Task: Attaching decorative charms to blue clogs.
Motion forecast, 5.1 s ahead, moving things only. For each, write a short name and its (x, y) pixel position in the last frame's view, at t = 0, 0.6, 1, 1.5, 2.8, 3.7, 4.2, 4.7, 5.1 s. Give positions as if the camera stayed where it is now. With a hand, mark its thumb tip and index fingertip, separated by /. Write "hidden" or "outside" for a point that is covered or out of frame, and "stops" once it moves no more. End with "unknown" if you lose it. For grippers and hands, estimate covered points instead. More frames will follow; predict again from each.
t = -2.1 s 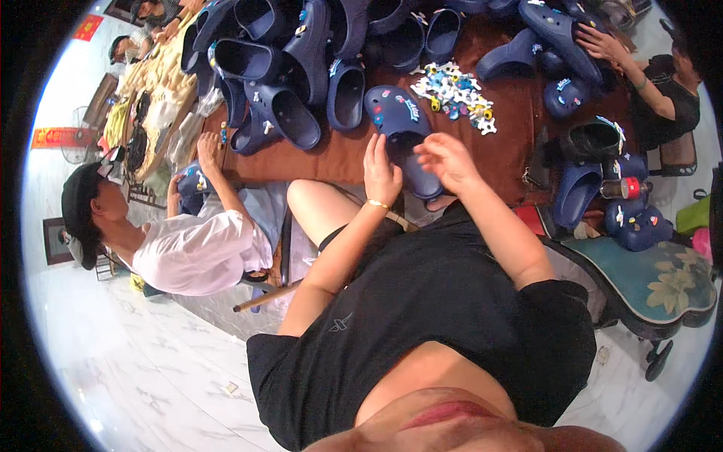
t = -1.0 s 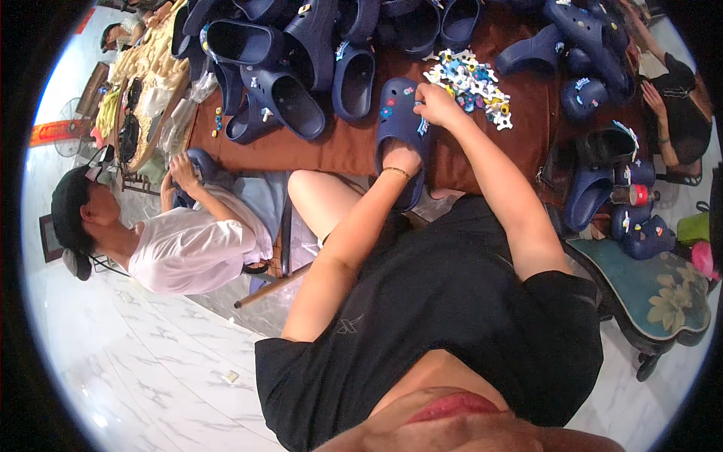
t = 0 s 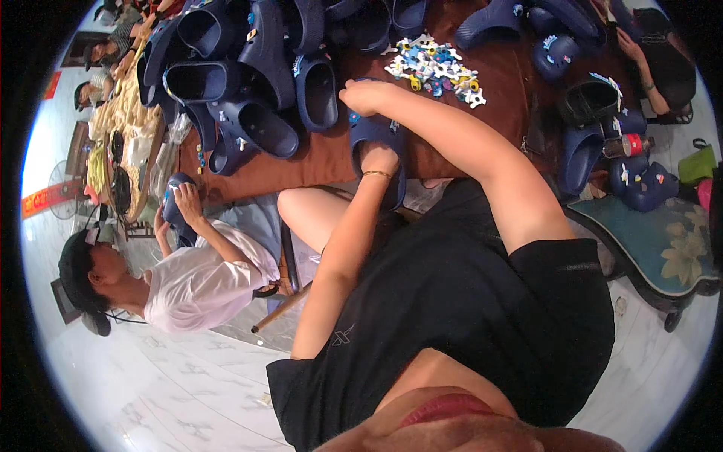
navy clog with white and yellow charms: (572, 16) (572, 16) (572, 16) (572, 16) (572, 16) (572, 16) (572, 16) outside (490, 4)
left hand: (391, 153)/(387, 157) (391, 151)/(385, 155) (389, 153)/(385, 156) (391, 152)/(390, 157) (379, 187)/(357, 177) (284, 72)/(276, 69) (380, 147)/(377, 138) stops
right hand: (357, 105)/(351, 101) (359, 108)/(357, 104) (400, 82)/(400, 77) (401, 93)/(396, 89) (431, 142)/(431, 132) (427, 138)/(423, 134) (550, 48)/(554, 42) (551, 21)/(562, 4) (488, 34)/(498, 30)

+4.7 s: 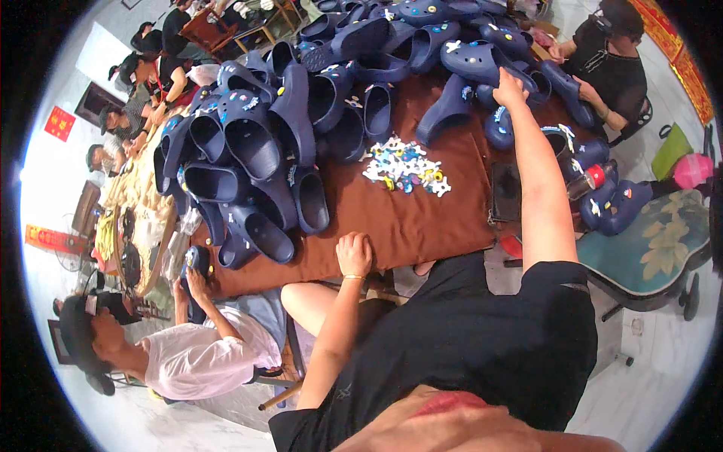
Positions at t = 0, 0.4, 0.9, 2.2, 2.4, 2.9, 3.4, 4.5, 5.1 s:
navy clog with white and yellow charms: (483, 64) (436, 101) (373, 229) (363, 225) (369, 234) (363, 227) (367, 231) (197, 120) (208, 135)
left hand: (366, 242)/(364, 237) (367, 238)/(363, 234) (373, 246)/(351, 225) (381, 236)/(375, 240) (388, 239)/(381, 240) (377, 238)/(371, 238) (379, 250)/(377, 239) (219, 148)/(206, 139) (390, 245)/(386, 232)
right hand: (499, 91)/(505, 70) (442, 125)/(451, 118) (387, 243)/(389, 243) (351, 209)/(348, 207) (361, 212)/(359, 207) (350, 211)/(347, 204) (351, 216)/(346, 211) (435, 177)/(436, 169) (454, 217)/(457, 207)

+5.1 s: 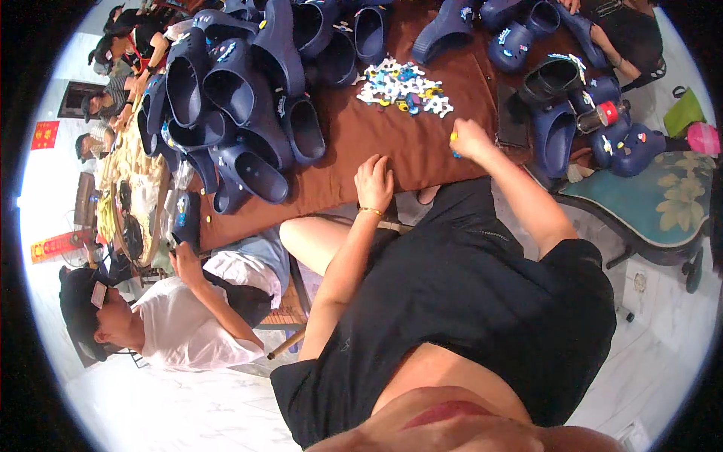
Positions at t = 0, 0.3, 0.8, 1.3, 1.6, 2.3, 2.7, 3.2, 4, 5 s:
navy clog with lettering and bow charms: (444, 31) (444, 31) (444, 31) (448, 34) (386, 92) (362, 163) (382, 157) (379, 136) (375, 156) (360, 166)
round yellow charm: hidden hidden hidden hidden hidden hidden hidden hidden (406, 92) (377, 117)
left hand: (389, 173)/(384, 159) (381, 164)/(376, 153) (382, 167)/(377, 156) (390, 167)/(386, 154) (375, 160)/(355, 145) (362, 184)/(341, 169) (373, 175)/(358, 157) (382, 155)/(383, 143) (388, 168)/(386, 166) (361, 129)/(357, 128)
right hand: (456, 142)/(459, 132) (423, 117)/(429, 100) (448, 74)/(448, 70) (458, 22)/(454, 17) (411, 97)/(403, 77) (392, 126)/(388, 123) (410, 90)/(407, 88) (444, 91)/(443, 87) (408, 93)/(411, 90) (383, 117)/(378, 114)

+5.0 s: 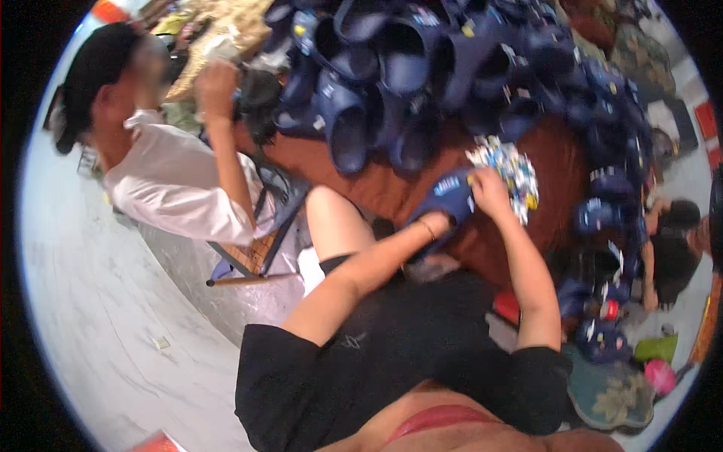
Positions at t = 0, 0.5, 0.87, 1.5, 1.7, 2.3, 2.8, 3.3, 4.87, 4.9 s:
left hand: (467, 182)/(461, 177) (457, 212)/(455, 207) (444, 216)/(444, 208) (454, 206)/(454, 197) (461, 199)/(460, 192) (467, 202)/(467, 190) (446, 215)/(440, 210) (440, 213)/(437, 213) (436, 203)/(440, 190) (437, 204)/(441, 190)
right hand: (476, 182)/(474, 177) (470, 177)/(472, 175) (467, 178)/(470, 172) (466, 175)/(477, 175) (467, 165)/(475, 169) (470, 177)/(473, 170) (471, 177)/(474, 172) (471, 168)/(475, 169) (557, 225)/(557, 224) (570, 230)/(572, 229)

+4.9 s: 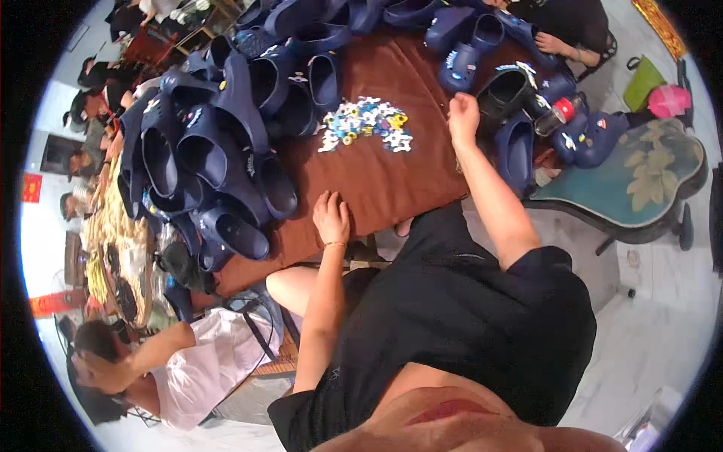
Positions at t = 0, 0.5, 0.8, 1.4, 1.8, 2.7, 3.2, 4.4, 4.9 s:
black clog with charms: (503, 95) (502, 95) (470, 87) (331, 200) (327, 192) (338, 198) (337, 201) (339, 207) (331, 205)
small blue charm: hidden hidden hidden hidden hidden (385, 134) (346, 162) (341, 173) hidden
left hand: (344, 205)/(336, 194) (343, 205)/(334, 195) (343, 209)/(336, 199) (334, 224)/(314, 211) (347, 201)/(335, 192) (347, 217)/(346, 212) (347, 212)/(344, 202) (354, 215)/(351, 218) (357, 227)/(347, 216)
right hand: (454, 101)/(457, 98) (518, 89)/(525, 94) (489, 88)/(498, 82) (351, 208)/(350, 184) (386, 160)/(387, 155) (392, 145)/(392, 144) (353, 165)/(349, 159) (346, 182)/(348, 177) (381, 166)/(385, 164)

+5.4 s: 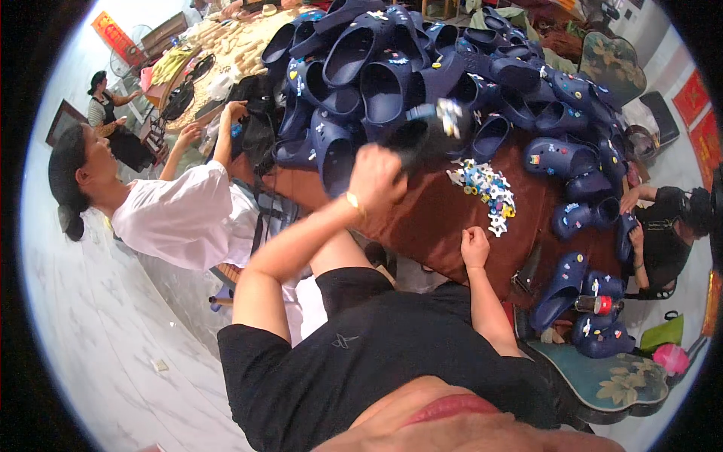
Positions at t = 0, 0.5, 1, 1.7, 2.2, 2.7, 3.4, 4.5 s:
black clog with charms: (424, 136) (419, 45) (419, 45) (419, 45) (419, 45) (419, 45) (419, 45) hidden
navy clog with colorful charms: (561, 157) (561, 157) (565, 155) (444, 215) (436, 207) (447, 229) (437, 224) (436, 221)
white figure charm: hidden hidden hidden hidden (496, 223) (491, 222) (453, 216) (474, 240)
left hand: (403, 179)/(395, 170) (411, 101)/(408, 74) (406, 226)/(418, 214) (428, 216)/(415, 181) (416, 222)/(415, 194) (408, 214)/(414, 202) (438, 231)/(444, 217) (419, 232)/(414, 235)
right hand: (468, 232)/(471, 234) (461, 230)/(464, 232) (556, 170)/(573, 164) (428, 234)/(431, 221) (499, 234)/(504, 227) (493, 221)/(497, 216) (459, 220)/(464, 221) (492, 211)/(493, 208)

